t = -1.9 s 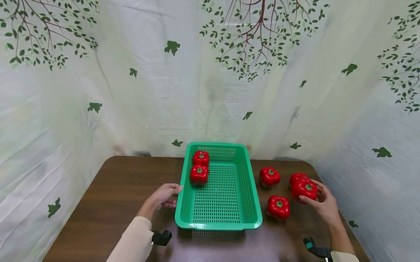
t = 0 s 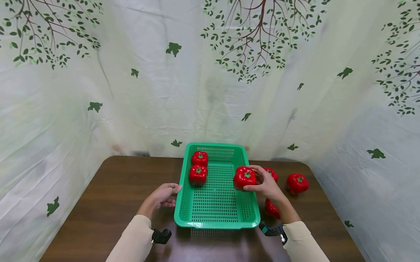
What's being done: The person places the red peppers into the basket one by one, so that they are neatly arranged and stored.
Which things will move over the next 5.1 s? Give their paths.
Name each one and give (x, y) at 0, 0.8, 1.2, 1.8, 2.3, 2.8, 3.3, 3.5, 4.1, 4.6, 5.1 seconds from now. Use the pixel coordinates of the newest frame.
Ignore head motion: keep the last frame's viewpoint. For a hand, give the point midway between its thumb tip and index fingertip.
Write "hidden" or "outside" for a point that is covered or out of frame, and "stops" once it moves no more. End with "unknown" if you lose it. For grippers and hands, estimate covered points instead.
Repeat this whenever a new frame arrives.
red bell pepper: (245, 178) (223, 180) (214, 182) (204, 186) (200, 189) (198, 192) stops
right hand: (240, 176) (218, 179) (208, 180) (198, 185) (195, 188) (193, 192) (192, 192) (193, 192) (208, 184) (224, 182) (245, 182)

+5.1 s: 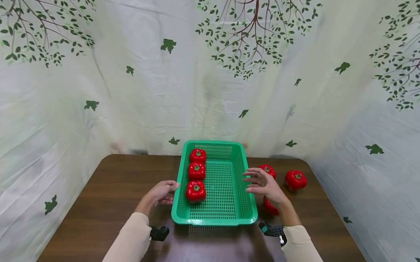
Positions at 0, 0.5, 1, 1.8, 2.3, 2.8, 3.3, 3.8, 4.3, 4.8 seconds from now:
red bell pepper: (271, 205) (271, 205) (271, 205) (274, 202) (273, 199) (273, 194) (272, 186) (266, 176) (256, 170) (241, 165)
right hand: (241, 179) (264, 184) (270, 192) (267, 200) (266, 197) (269, 191) (267, 182) (263, 173) (253, 166) (237, 160)

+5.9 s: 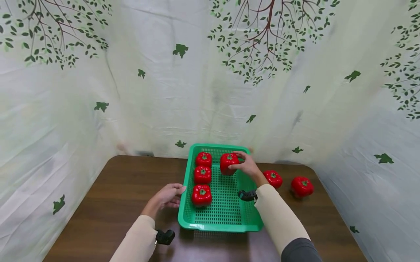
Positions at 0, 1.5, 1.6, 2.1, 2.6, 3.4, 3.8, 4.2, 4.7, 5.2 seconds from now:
right hand: (225, 158) (218, 159) (218, 159) (218, 159) (225, 160) (239, 165) (250, 169) (262, 170) (268, 171) (265, 173)

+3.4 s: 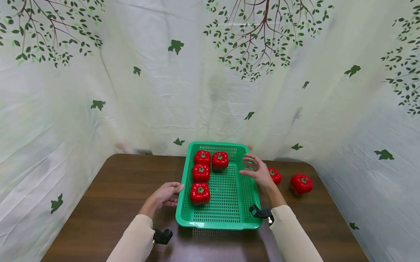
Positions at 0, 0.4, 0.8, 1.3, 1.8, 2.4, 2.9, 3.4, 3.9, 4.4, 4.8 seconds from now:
right hand: (237, 163) (248, 167) (260, 168) (267, 169) (264, 171) (263, 172) (265, 173) (267, 171) (268, 170) (269, 170) (267, 167)

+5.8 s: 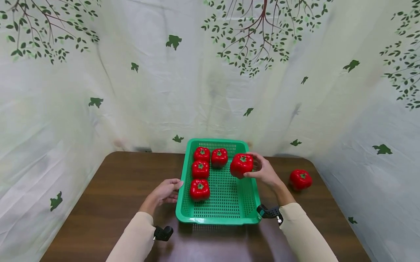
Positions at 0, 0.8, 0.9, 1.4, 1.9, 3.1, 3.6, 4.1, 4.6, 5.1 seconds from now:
red bell pepper: (241, 165) (228, 167) (226, 167) (222, 170) (219, 172) stops
right hand: (238, 164) (225, 165) (223, 165) (218, 169) (217, 171) (219, 168) (226, 171) (242, 175) (265, 175) (288, 173)

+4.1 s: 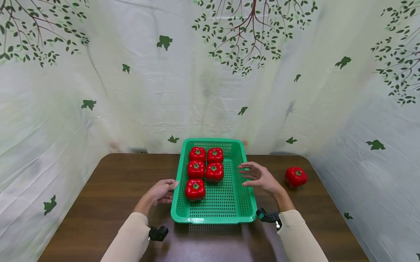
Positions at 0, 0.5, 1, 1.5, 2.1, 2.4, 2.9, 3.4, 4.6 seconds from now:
red bell pepper: (296, 177) (296, 177) (296, 177) (296, 177) (296, 177) (296, 176) (294, 176) (288, 177) (273, 175)
right hand: (236, 174) (259, 174) (283, 171) (297, 171) (294, 172) (293, 173) (292, 174) (285, 176) (271, 173)

